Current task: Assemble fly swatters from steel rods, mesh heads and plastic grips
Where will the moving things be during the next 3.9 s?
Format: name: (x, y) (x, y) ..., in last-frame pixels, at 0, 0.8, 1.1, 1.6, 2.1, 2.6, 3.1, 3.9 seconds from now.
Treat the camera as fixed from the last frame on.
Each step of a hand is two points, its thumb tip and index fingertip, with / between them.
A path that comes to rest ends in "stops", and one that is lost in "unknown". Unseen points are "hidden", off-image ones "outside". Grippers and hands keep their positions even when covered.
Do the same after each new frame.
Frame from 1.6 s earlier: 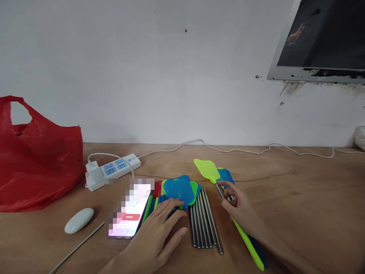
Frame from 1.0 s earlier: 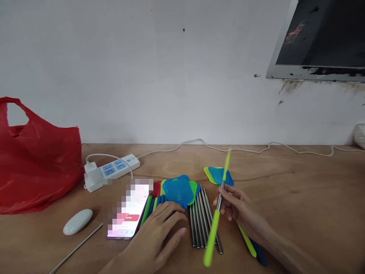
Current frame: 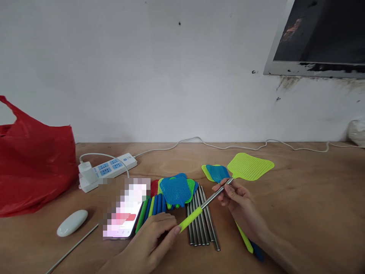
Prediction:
yellow-green mesh swatter head: (250, 167) (224, 163) (222, 164) (222, 163) (219, 165) (213, 168) (200, 179) (184, 194)
yellow-green plastic grip: (188, 221) (174, 218) (164, 211) (154, 221) hidden hidden hidden (148, 233)
steel rod: (212, 198) (229, 222) (230, 225) (231, 226) (231, 228) (233, 233) (237, 236) (239, 241)
left hand: (180, 226)/(170, 249) (172, 220)/(163, 239) (164, 211)/(155, 231) (166, 211)/(151, 224) (151, 214)/(153, 217) (163, 208)/(162, 213) (169, 215)/(170, 220) (164, 202)/(167, 192)
right hand: (224, 185)/(221, 186) (223, 182)/(219, 193) (223, 183)/(218, 195) (223, 183)/(218, 196) (220, 185)/(217, 198) (218, 187)/(214, 200) (214, 195)/(208, 206) (205, 211)/(215, 231)

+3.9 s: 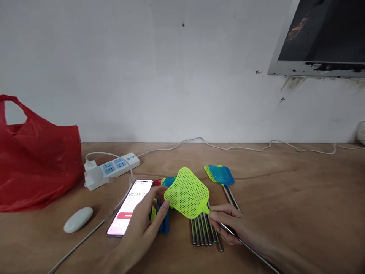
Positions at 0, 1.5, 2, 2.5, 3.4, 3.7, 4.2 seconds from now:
yellow-green mesh swatter head: (187, 193) (181, 194) (183, 203) (189, 206) (181, 189) stops
steel rod: (242, 242) (247, 247) (250, 233) (246, 232) (247, 227) (247, 230) (232, 215)
left hand: (167, 201)/(170, 191) (164, 191)/(162, 194) (171, 193)/(170, 196) (171, 195)/(173, 185) (171, 196)/(174, 192) (171, 202)/(173, 201) (177, 218)/(176, 230)
right hand: (208, 211)/(219, 231) (210, 210)/(227, 235) (217, 190)/(230, 213) (216, 206)/(206, 203) (221, 192)/(215, 191) (217, 197)/(211, 200) (233, 178)/(229, 197)

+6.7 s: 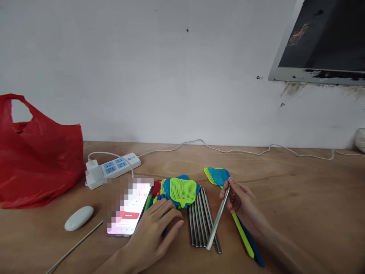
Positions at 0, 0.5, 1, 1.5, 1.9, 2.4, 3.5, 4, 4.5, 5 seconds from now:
yellow-green mesh swatter head: (182, 190) (182, 190) (183, 188) (176, 185) stops
blue mesh swatter head: (220, 176) (220, 176) (220, 176) (220, 176) (220, 176) (220, 176) (223, 175) (227, 164) (236, 173) (239, 172)
blue plastic grip: (253, 245) (253, 245) (253, 245) (253, 245) (253, 245) (253, 245) (259, 245) (221, 236) (194, 224) (194, 222)
steel rod: hidden hidden hidden hidden hidden hidden (237, 197) (225, 195) (214, 200) (215, 200)
left hand: (179, 221)/(183, 223) (179, 222)/(187, 223) (188, 212)/(192, 212) (184, 211)/(186, 205) (185, 215)/(187, 205) (189, 231)/(194, 232) (186, 226)/(185, 235) (185, 216)/(183, 229) (196, 236)/(183, 239) (199, 230)/(187, 248)
right hand: (227, 180)/(223, 190) (211, 197)/(208, 188) (212, 199)/(207, 200) (212, 200)/(206, 200) (213, 199)/(207, 200) (224, 195)/(223, 194) (230, 190)/(235, 195) (223, 182)/(222, 188) (218, 192)/(215, 195) (221, 190)/(219, 193)

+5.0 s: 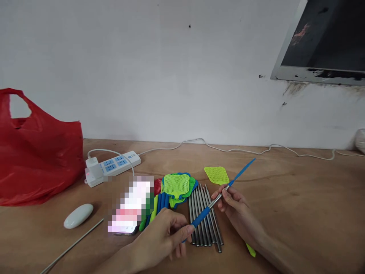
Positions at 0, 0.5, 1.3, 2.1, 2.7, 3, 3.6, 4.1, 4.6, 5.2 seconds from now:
blue mesh swatter head: (243, 170) (258, 166) (236, 166) (196, 190) (190, 199) (188, 196) (190, 200) (196, 187) (183, 180) (176, 182)
blue plastic grip: (197, 221) (188, 231) (169, 211) (159, 226) stops
steel rod: (217, 199) (230, 194) (229, 219) (254, 239) (250, 248) (252, 247) (250, 233) (247, 233) stops
left hand: (200, 229)/(188, 247) (185, 238)/(170, 247) (172, 208)/(163, 224) (173, 190)/(173, 202) (180, 195)/(173, 214) (173, 189)/(170, 203) (179, 191)/(171, 209) (182, 198)/(186, 198) (173, 186)/(176, 182) (173, 190)/(174, 186)
right hand: (223, 189)/(220, 192) (240, 177)/(241, 184) (227, 183)/(225, 193) (218, 205)/(227, 229) (211, 213)/(226, 238) (214, 212)/(230, 236) (219, 193)/(210, 202) (220, 192)/(205, 193) (219, 191)/(207, 193) (216, 194)/(210, 204)

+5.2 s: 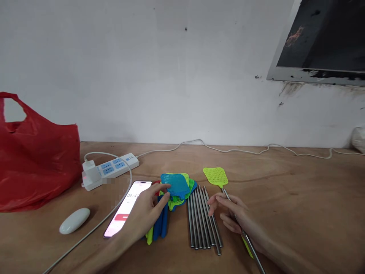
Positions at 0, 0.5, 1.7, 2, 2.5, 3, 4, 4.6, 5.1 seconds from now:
steel rod: (246, 235) (238, 232) (205, 205) (234, 214) (214, 209) stops
left hand: (171, 192)/(172, 187) (174, 199)/(178, 191) (184, 222)/(177, 232) (184, 226)/(180, 235) (183, 224)/(179, 234) (183, 225)/(180, 235) (184, 228)/(181, 237) (184, 230)/(182, 240) (186, 248)/(183, 243)
right hand: (214, 194)/(209, 205) (224, 188)/(223, 209) (217, 194)/(212, 196) (226, 181)/(224, 183) (222, 187)/(221, 179) (217, 256)/(224, 226) (216, 253)/(224, 230) (214, 221)/(223, 220) (225, 200)/(229, 203)

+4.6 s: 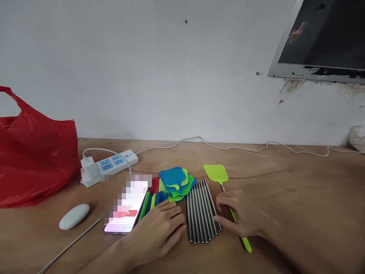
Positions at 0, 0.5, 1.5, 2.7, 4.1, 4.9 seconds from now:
yellow-green mesh swatter head: (216, 173) (216, 173) (208, 166) (190, 194) (194, 189) (175, 178)
steel rod with yellow-green grip: (236, 221) (236, 221) (232, 220) (259, 242) (248, 229) (246, 228)
left hand: (183, 226)/(181, 235) (185, 242)/(182, 238) (187, 238)/(184, 234) (179, 198)/(182, 194) (177, 193)/(181, 185) (174, 187)/(172, 177)
right hand: (213, 217)/(222, 216) (223, 196)/(227, 200) (221, 199)/(221, 195) (211, 210)/(215, 225) (217, 193)/(204, 195) (218, 187)/(210, 189)

